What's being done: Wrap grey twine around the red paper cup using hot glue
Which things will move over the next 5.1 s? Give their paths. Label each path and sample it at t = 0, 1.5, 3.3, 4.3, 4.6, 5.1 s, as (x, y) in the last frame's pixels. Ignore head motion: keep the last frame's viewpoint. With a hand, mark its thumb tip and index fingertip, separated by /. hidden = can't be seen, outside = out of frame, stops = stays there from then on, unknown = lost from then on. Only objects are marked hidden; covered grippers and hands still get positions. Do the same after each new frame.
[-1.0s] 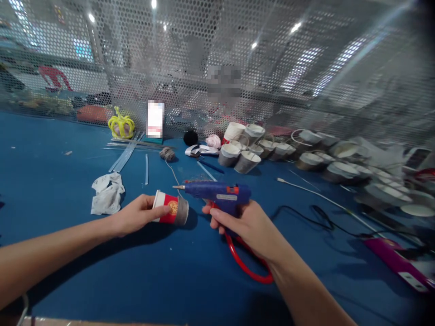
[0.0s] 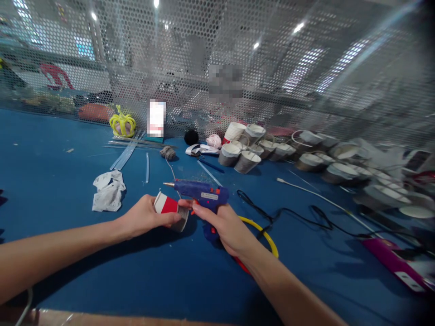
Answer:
red paper cup: (171, 212) (166, 204) stops
blue hot glue gun: (204, 196) (213, 215) (215, 217) (211, 208) (213, 213) (216, 217)
left hand: (180, 216)/(173, 220) (168, 202)/(169, 210) (168, 204)/(167, 214) (168, 205)/(161, 218) (167, 205)/(162, 215) (168, 205)/(165, 215)
right hand: (194, 204)/(183, 196) (203, 225)/(216, 234) (207, 224)/(205, 226) (204, 217)/(217, 226) (206, 223)/(219, 232) (206, 227)/(214, 236)

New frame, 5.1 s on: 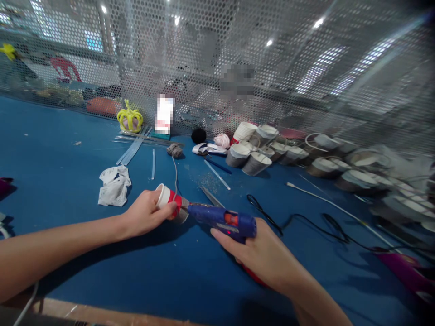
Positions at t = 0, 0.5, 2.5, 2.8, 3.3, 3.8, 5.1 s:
red paper cup: (173, 203) (172, 202) (173, 202) (172, 201) (172, 204) (172, 205) (183, 230)
blue hot glue gun: (224, 220) (224, 223) (228, 214) (235, 181) (232, 171) (224, 180) (232, 187)
grey twine: (177, 173) (177, 173) (177, 173) (177, 173) (177, 173) (177, 173) (200, 185)
left hand: (174, 203)/(171, 213) (175, 203)/(172, 214) (174, 200)/(170, 211) (173, 200)/(168, 211) (173, 203)/(169, 212) (174, 203)/(167, 213) (185, 227)/(176, 242)
right hand: (214, 230)/(222, 240) (214, 232)/(219, 239) (217, 226)/(223, 228) (231, 187)/(230, 190) (226, 174)/(229, 180) (225, 178)/(230, 193) (202, 193)/(203, 199)

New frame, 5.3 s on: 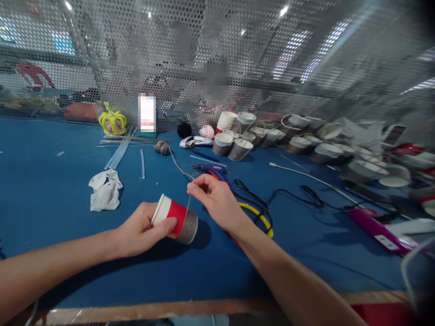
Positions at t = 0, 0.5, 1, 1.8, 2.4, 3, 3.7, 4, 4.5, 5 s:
red paper cup: (176, 220) (175, 219) (175, 218) (171, 216) (171, 213) (170, 211) (169, 212) (170, 212) (171, 213) (176, 226)
grey twine: (187, 177) (182, 179) (184, 177) (184, 178) (180, 178) (177, 179) (176, 178) (175, 178) (168, 178) (163, 181)
left hand: (176, 219)/(168, 234) (173, 223)/(165, 238) (172, 225)/(166, 237) (178, 209)/(179, 214) (174, 209)/(169, 217) (175, 223)/(171, 222) (172, 223)/(167, 223) (172, 222)/(167, 222) (172, 225)/(164, 224) (175, 243)/(166, 239)
right hand: (188, 185)/(191, 190) (183, 190)/(187, 197) (180, 194)/(186, 202) (182, 194)/(187, 201) (180, 195)/(187, 203) (179, 197)/(185, 204) (179, 198)/(184, 205) (179, 197)/(184, 204) (178, 195)/(171, 200) (174, 195)/(163, 185)

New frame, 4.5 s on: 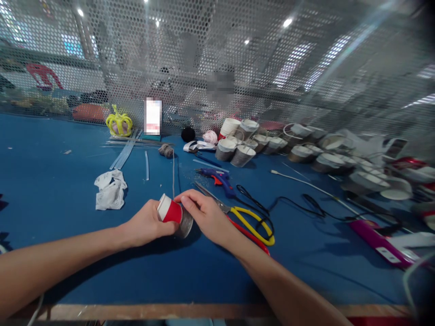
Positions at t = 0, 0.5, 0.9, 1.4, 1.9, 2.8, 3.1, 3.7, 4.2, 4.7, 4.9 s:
red paper cup: (175, 216) (180, 229) (172, 208) (174, 209) (175, 209) (167, 199) stops
blue hot glue gun: (219, 178) (219, 178) (218, 176) (228, 167) (202, 181) (218, 198) (212, 206) (210, 213) stops
left hand: (176, 227)/(168, 225) (178, 245)/(170, 241) (179, 215)/(175, 213) (180, 216)/(178, 215) (185, 212)/(178, 216) (165, 195)/(164, 207) (168, 194)/(170, 206) (169, 194)/(175, 208) stops
right hand: (183, 198)/(175, 203) (179, 197)/(169, 187) (222, 184)/(225, 183) (216, 178)/(219, 184) (193, 190)/(186, 187) (209, 211)/(213, 215) (206, 216)/(210, 220) (206, 217)/(212, 226) stops

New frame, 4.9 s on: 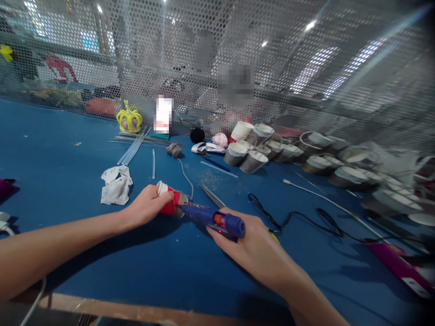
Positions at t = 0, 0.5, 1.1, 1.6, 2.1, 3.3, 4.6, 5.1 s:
blue hot glue gun: (217, 220) (217, 220) (221, 215) (222, 213) (222, 211) (221, 216) (222, 213) (221, 210)
right hand: (213, 224)/(221, 235) (213, 226)/(221, 238) (216, 221)/(220, 229) (217, 220)/(222, 229) (218, 218)/(226, 229) (216, 224)/(218, 233) (218, 220)/(224, 230) (218, 217)/(228, 228)

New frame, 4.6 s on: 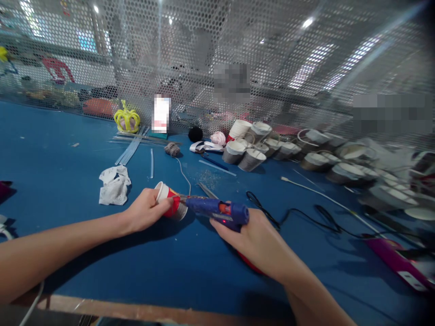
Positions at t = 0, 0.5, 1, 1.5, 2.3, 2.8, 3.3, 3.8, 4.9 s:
red paper cup: (171, 201) (171, 202) (171, 202) (170, 200) (172, 203) (173, 203) (176, 208) (177, 211) (180, 220)
blue hot glue gun: (220, 211) (219, 208) (219, 209) (217, 217) (236, 178) (233, 182) (239, 185) stops
grey twine: (184, 177) (184, 177) (184, 177) (184, 177) (184, 177) (184, 177) (182, 174) (183, 176) (185, 186)
left hand: (172, 200)/(179, 207) (171, 201)/(174, 209) (171, 201)/(175, 209) (171, 199)/(178, 209) (172, 199)/(170, 210) (172, 200)/(170, 211) (173, 209)/(171, 221) (177, 208)/(171, 220) (180, 221)/(167, 232)
right hand: (216, 218)/(222, 228) (216, 215)/(226, 226) (216, 217)/(224, 228) (214, 224)/(220, 233) (235, 180)/(237, 192) (230, 181)/(230, 193) (196, 178)/(173, 189) (188, 199)/(186, 203) (191, 196)/(195, 206)

